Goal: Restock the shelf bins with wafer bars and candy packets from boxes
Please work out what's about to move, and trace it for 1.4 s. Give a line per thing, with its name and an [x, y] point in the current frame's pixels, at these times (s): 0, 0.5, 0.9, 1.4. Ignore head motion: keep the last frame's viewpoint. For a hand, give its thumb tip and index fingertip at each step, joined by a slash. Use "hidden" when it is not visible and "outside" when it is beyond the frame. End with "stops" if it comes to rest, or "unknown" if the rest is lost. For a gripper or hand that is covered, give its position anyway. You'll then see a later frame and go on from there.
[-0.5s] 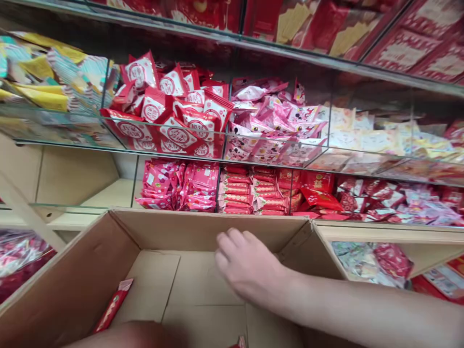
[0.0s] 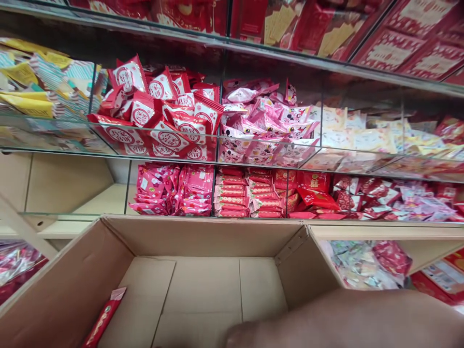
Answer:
red wafer bar with gold print: [217, 346] [201, 340] [205, 254] [198, 262]

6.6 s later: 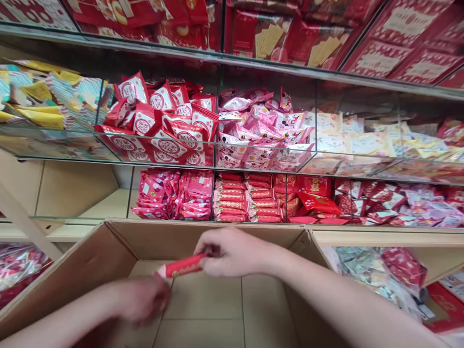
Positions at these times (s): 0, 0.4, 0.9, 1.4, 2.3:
red wafer bar with gold print: [183, 266] [186, 245] [194, 249] [199, 226] hidden
left hand: [187, 255]/[186, 266] [181, 239]/[186, 255] [185, 242]/[194, 250] [188, 246]/[187, 231] [204, 289]/[203, 289]
right hand: [204, 271]/[199, 264] [207, 243]/[210, 246] [200, 253]/[200, 244] [219, 226]/[217, 225] [270, 187]/[266, 187]

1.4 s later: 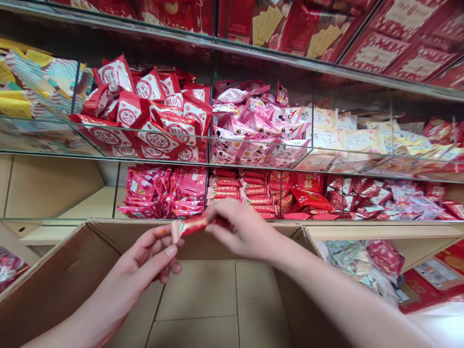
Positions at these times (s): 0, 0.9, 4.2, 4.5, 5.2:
left hand: [179, 248]/[179, 232] [196, 293]/[196, 291] unknown
right hand: [213, 226]/[210, 225] [265, 184]/[261, 184] [176, 314]/[186, 317] [182, 305]/[190, 303] [190, 284]/[188, 270]

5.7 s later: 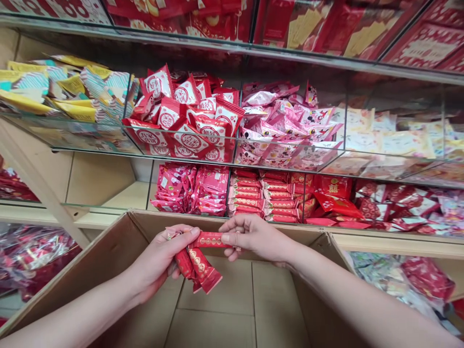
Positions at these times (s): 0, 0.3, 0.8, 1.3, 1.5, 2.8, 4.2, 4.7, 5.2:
red wafer bar with gold print: [210, 240] [214, 229] [212, 236] [215, 227] [208, 245] hidden hidden hidden hidden
red wafer bar with gold print: [204, 269] [201, 265] [201, 269] [204, 275] [209, 289] [209, 296] [214, 240] [211, 241] hidden
bunch of red wafer bars: [184, 262] [183, 262] [184, 263] [187, 269] [192, 281] [191, 293] [192, 260] [189, 260] [195, 266]
left hand: [202, 230]/[199, 238] [199, 229]/[198, 237] [200, 233]/[200, 231] [206, 241]/[203, 236] [214, 250]/[210, 263] [218, 253]/[210, 264] [199, 229]/[201, 233] [199, 231]/[198, 239] [206, 233]/[204, 245]
right hand: [218, 239]/[222, 236] [223, 235]/[225, 227] [221, 247]/[216, 229] [220, 244]/[225, 233] [212, 262]/[223, 252] [288, 180]/[284, 179] [221, 253]/[218, 240] [222, 251]/[219, 240] [259, 182]/[256, 174]

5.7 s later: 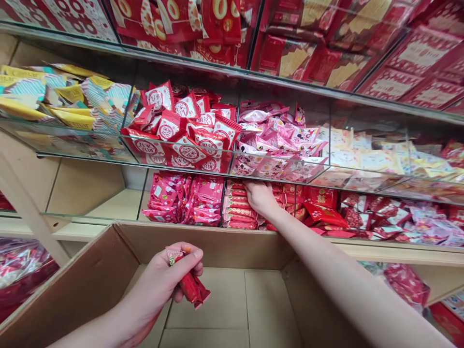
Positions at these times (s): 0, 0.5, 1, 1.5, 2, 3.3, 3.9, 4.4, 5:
red wafer bar with gold print: hidden [204, 267] [214, 233] [208, 259] [209, 265] [209, 258] [209, 247] [210, 247] hidden
bunch of red wafer bars: [191, 285] [182, 268] [182, 269] [182, 270] [184, 274] [180, 282] [183, 272] [183, 270] [184, 280]
left hand: [203, 247]/[200, 258] [191, 244]/[191, 232] [196, 237]/[195, 224] [197, 238]/[196, 246] [201, 243]/[197, 252] [204, 244]/[199, 249] [203, 244]/[198, 254] [200, 243]/[193, 257] [203, 249]/[198, 259]
right hand: [248, 186]/[242, 182] [196, 265]/[187, 251] [218, 238]/[211, 228] [266, 201]/[259, 202] [265, 202]/[266, 198] [219, 274]/[212, 252] [218, 257]/[214, 249] [227, 248]/[221, 243] [283, 202]/[280, 199]

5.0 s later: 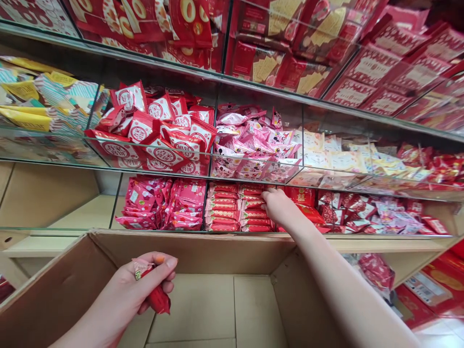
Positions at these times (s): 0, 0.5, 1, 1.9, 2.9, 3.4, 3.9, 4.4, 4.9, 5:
bunch of red wafer bars: [157, 294] [157, 297] [157, 300] [153, 298] [154, 287] [154, 296] [155, 298] [158, 306] [162, 306] [163, 304]
left hand: [178, 259]/[175, 269] [181, 259]/[173, 275] [179, 263]/[173, 278] [179, 255]/[182, 256] [177, 249]/[171, 261] [180, 258]/[175, 269] [181, 261]/[177, 270] [186, 264]/[181, 278] [187, 267]/[182, 279] [186, 267]/[182, 273]
right hand: [264, 204]/[262, 201] [264, 207]/[261, 204] [262, 207]/[256, 208] [217, 254]/[211, 259] [220, 249]/[214, 253] [270, 204]/[266, 206] [255, 217]/[258, 209] stops

